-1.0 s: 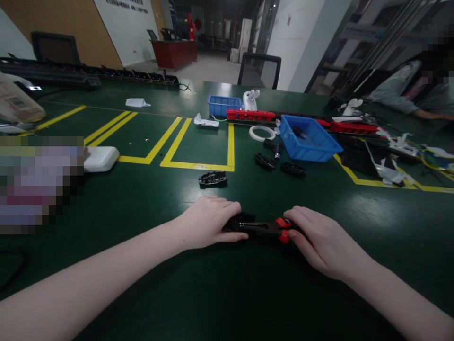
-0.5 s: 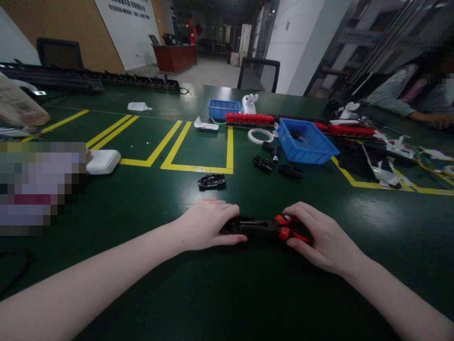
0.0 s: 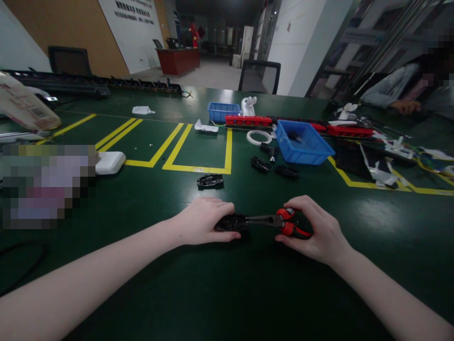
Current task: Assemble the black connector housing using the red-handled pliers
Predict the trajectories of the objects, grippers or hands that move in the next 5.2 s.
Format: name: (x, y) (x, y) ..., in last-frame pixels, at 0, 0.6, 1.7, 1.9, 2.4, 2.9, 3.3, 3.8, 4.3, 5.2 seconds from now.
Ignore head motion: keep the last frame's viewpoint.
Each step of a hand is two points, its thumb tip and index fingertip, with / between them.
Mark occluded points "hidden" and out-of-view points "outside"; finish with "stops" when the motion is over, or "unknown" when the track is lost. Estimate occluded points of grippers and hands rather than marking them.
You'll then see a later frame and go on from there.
red-handled needle-nose pliers: (281, 222) (281, 209) (270, 201) (273, 206) (265, 211) (265, 220) stops
right hand: (278, 235)/(284, 209) (278, 222)/(288, 194) (270, 211)/(270, 192) (274, 215)/(273, 201) (265, 219)/(265, 201) (269, 216)/(268, 213) (265, 217)/(267, 215) (264, 218)/(265, 219) (267, 215)/(267, 218) (267, 218)/(267, 222)

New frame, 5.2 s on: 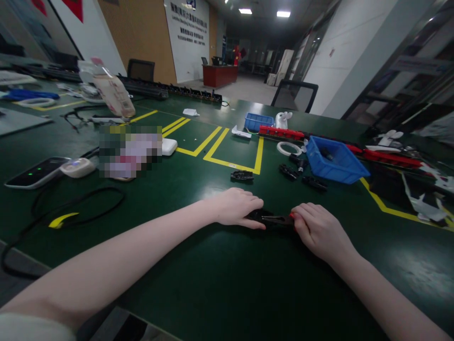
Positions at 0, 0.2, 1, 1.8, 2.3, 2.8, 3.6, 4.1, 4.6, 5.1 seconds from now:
red-handled needle-nose pliers: (288, 221) (289, 222) (299, 215) (291, 219) (302, 222) (307, 225) (302, 220) (288, 227) (284, 228) (288, 226)
right hand: (293, 215)/(291, 221) (294, 217)/(292, 222) (298, 217)/(301, 205) (295, 221)/(298, 207) (304, 224)/(307, 210) (309, 226)/(311, 211) (298, 220)/(302, 210) (295, 222)/(293, 224) (290, 224)/(292, 226) (293, 221)/(292, 222)

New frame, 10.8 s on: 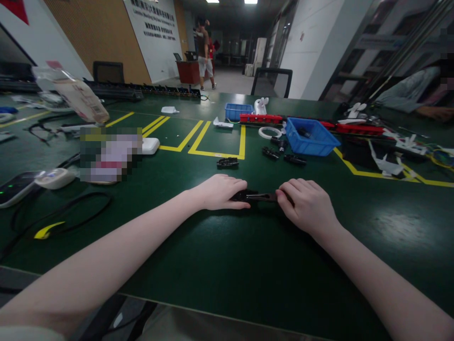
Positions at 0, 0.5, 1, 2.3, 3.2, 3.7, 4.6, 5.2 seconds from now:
red-handled needle-nose pliers: (273, 197) (271, 198) (271, 198) (277, 182) (280, 195) (282, 190) (279, 198) (277, 199)
right hand: (277, 191)/(280, 195) (274, 193)/(278, 197) (275, 192)/(278, 198) (275, 182)/(283, 177) (287, 204)/(290, 185) (290, 199)/(293, 179) (288, 206)/(284, 186) (288, 207)/(284, 188)

